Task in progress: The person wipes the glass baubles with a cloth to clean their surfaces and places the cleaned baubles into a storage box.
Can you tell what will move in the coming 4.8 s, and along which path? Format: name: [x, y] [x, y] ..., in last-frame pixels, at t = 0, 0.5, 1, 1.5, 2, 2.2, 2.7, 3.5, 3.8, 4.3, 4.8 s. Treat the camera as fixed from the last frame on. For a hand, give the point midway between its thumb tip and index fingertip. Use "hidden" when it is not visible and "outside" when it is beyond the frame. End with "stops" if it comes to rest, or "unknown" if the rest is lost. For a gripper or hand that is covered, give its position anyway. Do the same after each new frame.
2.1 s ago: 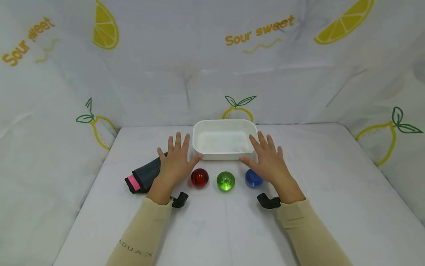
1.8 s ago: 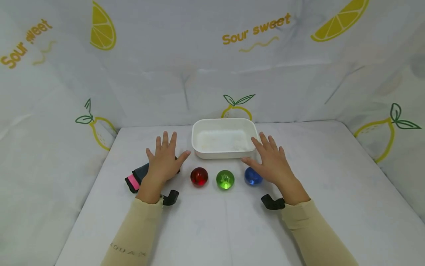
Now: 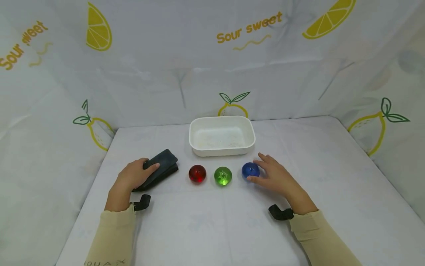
dark gray cloth with pink patch: [161, 168] [161, 168] [159, 169] [159, 171] [155, 161] [153, 154] [165, 139] [207, 137] [209, 133] [212, 127] [212, 133]
blue glass bauble: [250, 172] [250, 172] [250, 172] [250, 172] [250, 172] [249, 173] [253, 160] [230, 142] [223, 138] [224, 133] [227, 135]
left hand: [157, 162] [156, 163] [159, 169] [158, 172] [151, 164] [148, 156] [161, 142] [203, 140] [209, 138] [215, 133] [215, 135]
right hand: [256, 171] [255, 172] [255, 173] [255, 173] [254, 173] [253, 174] [258, 162] [235, 143] [228, 139] [229, 134] [232, 135]

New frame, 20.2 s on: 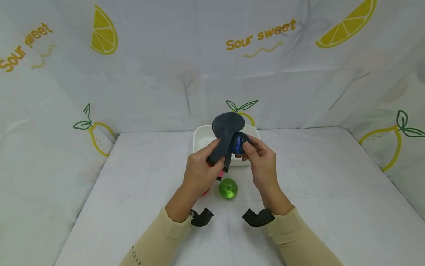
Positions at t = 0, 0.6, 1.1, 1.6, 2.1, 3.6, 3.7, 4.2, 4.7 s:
right hand: [249, 141] [251, 140] [243, 145] [241, 147] [241, 148] [246, 143] [247, 143] [240, 148] [245, 144]

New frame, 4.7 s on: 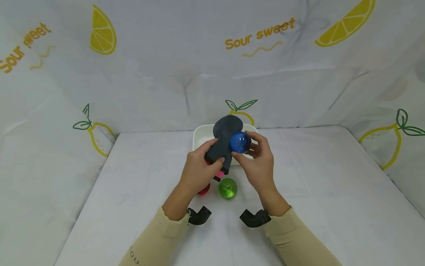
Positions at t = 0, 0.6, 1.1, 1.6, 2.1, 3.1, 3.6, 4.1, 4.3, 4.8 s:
blue glass bauble: [240, 143] [241, 142] [233, 147] [236, 144] [243, 143] [238, 143] [233, 148] [236, 146] [235, 146] [232, 150]
right hand: [245, 144] [246, 141] [239, 149] [241, 147] [246, 144] [244, 144] [238, 150] [243, 146] [242, 146] [237, 151]

